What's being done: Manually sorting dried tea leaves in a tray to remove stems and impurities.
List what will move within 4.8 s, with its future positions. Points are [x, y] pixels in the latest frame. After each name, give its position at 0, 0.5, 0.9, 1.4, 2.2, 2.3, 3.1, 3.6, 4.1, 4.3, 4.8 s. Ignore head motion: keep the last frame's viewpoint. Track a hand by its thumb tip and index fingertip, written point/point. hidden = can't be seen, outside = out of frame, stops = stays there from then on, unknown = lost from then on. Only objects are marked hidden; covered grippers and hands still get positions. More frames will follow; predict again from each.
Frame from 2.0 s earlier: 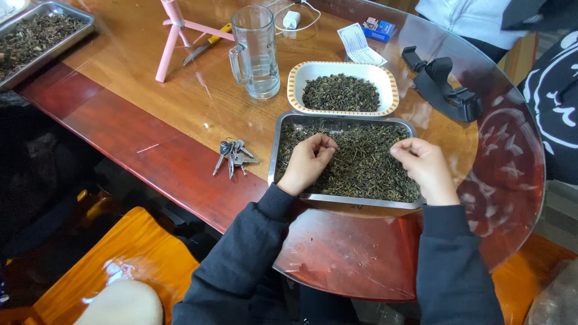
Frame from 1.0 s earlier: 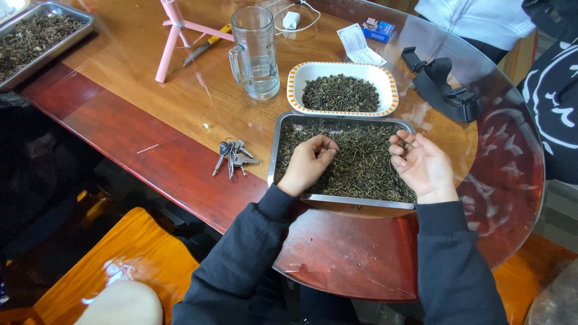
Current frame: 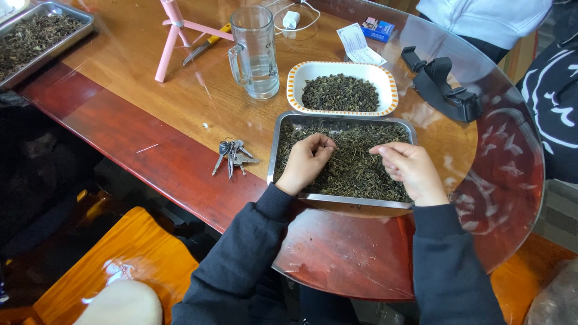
small bunch of dried tea stems: hidden hidden hidden hidden hidden hidden hidden [391, 151] [385, 158] [377, 161] [396, 153]
left hand: [330, 150]/[335, 147] [358, 145]/[357, 141] [341, 158]/[341, 151] [321, 140]/[325, 137] [313, 143]/[316, 141] [315, 143]/[318, 141] [313, 146]/[316, 144] [346, 166]/[344, 159] [310, 141]/[310, 135] [312, 141]/[312, 137] [321, 144]/[324, 143]
right hand: [380, 149]/[371, 149] [417, 134]/[404, 131] [413, 130]/[399, 139] [382, 140]/[386, 139] [387, 137]/[377, 132] [386, 135]/[377, 130] [372, 140]/[370, 143] [385, 136]/[383, 134] [368, 170]/[367, 163] [364, 172]/[363, 167] [392, 142]/[389, 139]

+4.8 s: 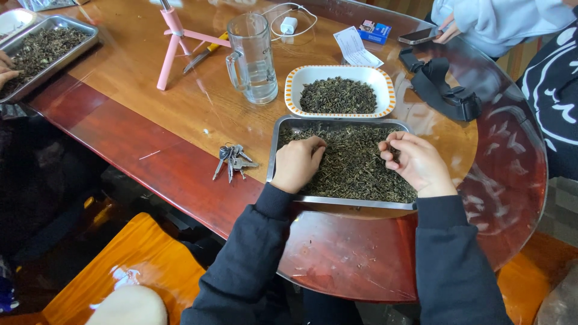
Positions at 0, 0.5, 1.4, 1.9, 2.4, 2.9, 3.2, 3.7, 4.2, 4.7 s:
small bunch of dried tea stems: [395, 153] [403, 132] hidden hidden hidden hidden hidden hidden hidden hidden
left hand: [319, 147]/[323, 146] [328, 151]/[332, 147] [316, 144]/[319, 141] [309, 140]/[313, 135] [317, 140]/[322, 136] [325, 156]/[326, 151] [337, 164]/[341, 158] [324, 160]/[328, 159] [341, 187]/[343, 187] [315, 156]/[316, 154]
right hand: [390, 143]/[387, 140] [408, 119]/[401, 118] [372, 128]/[376, 125] [331, 149]/[328, 142] [372, 152]/[365, 149] [359, 175]/[357, 166] [369, 160]/[368, 154] [376, 157]/[376, 151] [382, 153]/[375, 147] [367, 171]/[364, 164]

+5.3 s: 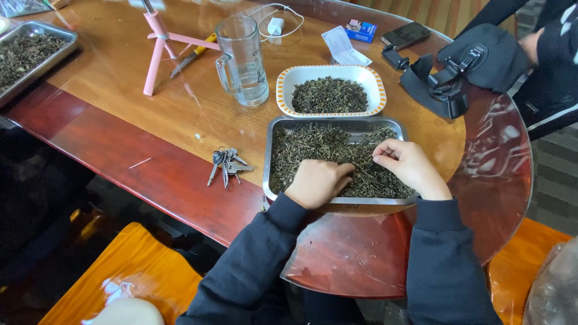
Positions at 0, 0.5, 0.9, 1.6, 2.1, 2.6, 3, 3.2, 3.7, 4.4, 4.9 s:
left hand: [347, 177]/[350, 171] [308, 150]/[308, 146] [316, 148]/[317, 145] [322, 147]/[326, 145] [311, 132]/[332, 153] [296, 126]/[314, 141] [348, 168]/[346, 161] [343, 171]/[342, 163] [317, 158]/[316, 154] stops
right hand: [375, 159]/[373, 155] [376, 161]/[372, 155] [372, 146]/[367, 143] [372, 143]/[368, 137] [337, 150]/[331, 143] [339, 151]/[340, 144] [380, 129]/[368, 119] [373, 148]/[370, 142] [358, 179]/[355, 170] [385, 141]/[382, 145] [351, 178]/[352, 173]

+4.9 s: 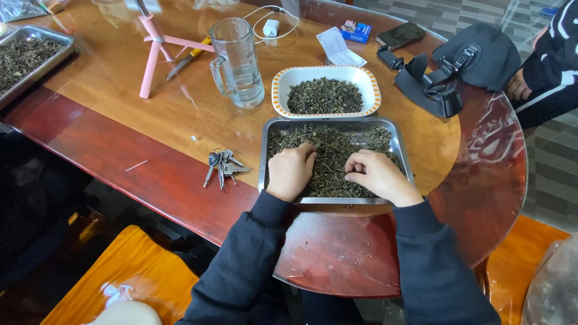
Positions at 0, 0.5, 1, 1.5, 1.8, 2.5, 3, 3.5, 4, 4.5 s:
left hand: [312, 155]/[313, 152] [313, 155]/[314, 153] [329, 158]/[329, 159] [310, 152]/[309, 149] [311, 151]/[312, 148] [299, 142]/[302, 140] [293, 145]/[295, 142] [299, 152]/[298, 150] [295, 139]/[295, 140] [278, 127]/[278, 130]
right hand: [348, 178]/[349, 173] [373, 150]/[367, 146] [345, 163]/[344, 158] [363, 146]/[361, 146] [360, 148]/[357, 146] [342, 160]/[341, 157] [370, 136]/[367, 137] [367, 138]/[363, 135] [329, 153]/[330, 149] [347, 147]/[342, 143]

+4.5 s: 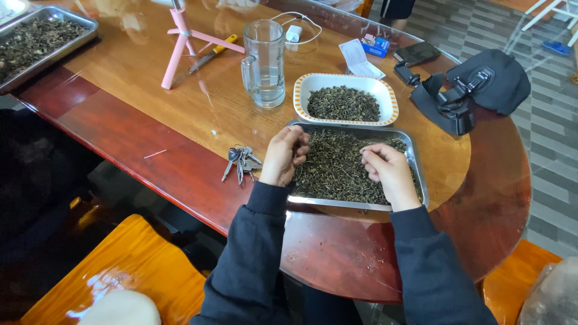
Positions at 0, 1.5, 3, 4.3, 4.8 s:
small bunch of dried tea stems: hidden [373, 159] [390, 164] hidden hidden
left hand: [301, 129]/[301, 131] [317, 161]/[314, 159] [314, 150]/[314, 148] [317, 151]/[318, 151] [325, 154]/[327, 152]
right hand: [365, 154]/[361, 150] [371, 150]/[370, 146] [385, 149]/[381, 147] [384, 150]/[380, 146] [369, 163]/[367, 162]

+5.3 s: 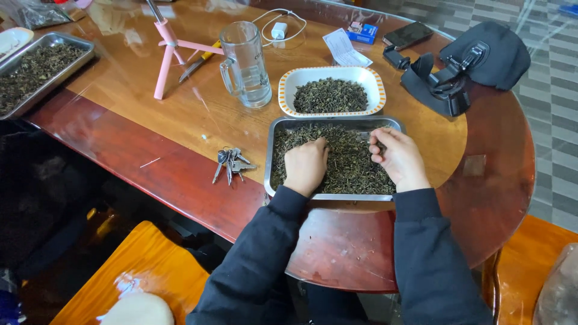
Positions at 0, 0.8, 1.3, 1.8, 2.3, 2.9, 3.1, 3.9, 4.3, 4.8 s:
left hand: [325, 151]/[322, 151] [318, 150]/[320, 149] [313, 145]/[315, 147] [299, 137]/[296, 142] [300, 138]/[298, 141] [306, 138]/[305, 140] [308, 137]/[309, 139] stops
right hand: [376, 132]/[374, 132] [373, 134]/[371, 136] [347, 167]/[350, 165] [360, 153]/[359, 154] [331, 178]/[330, 187] [316, 190]/[309, 191] [317, 188]/[311, 188] [315, 188]/[314, 188] [340, 156]/[337, 152] [361, 139]/[358, 144]

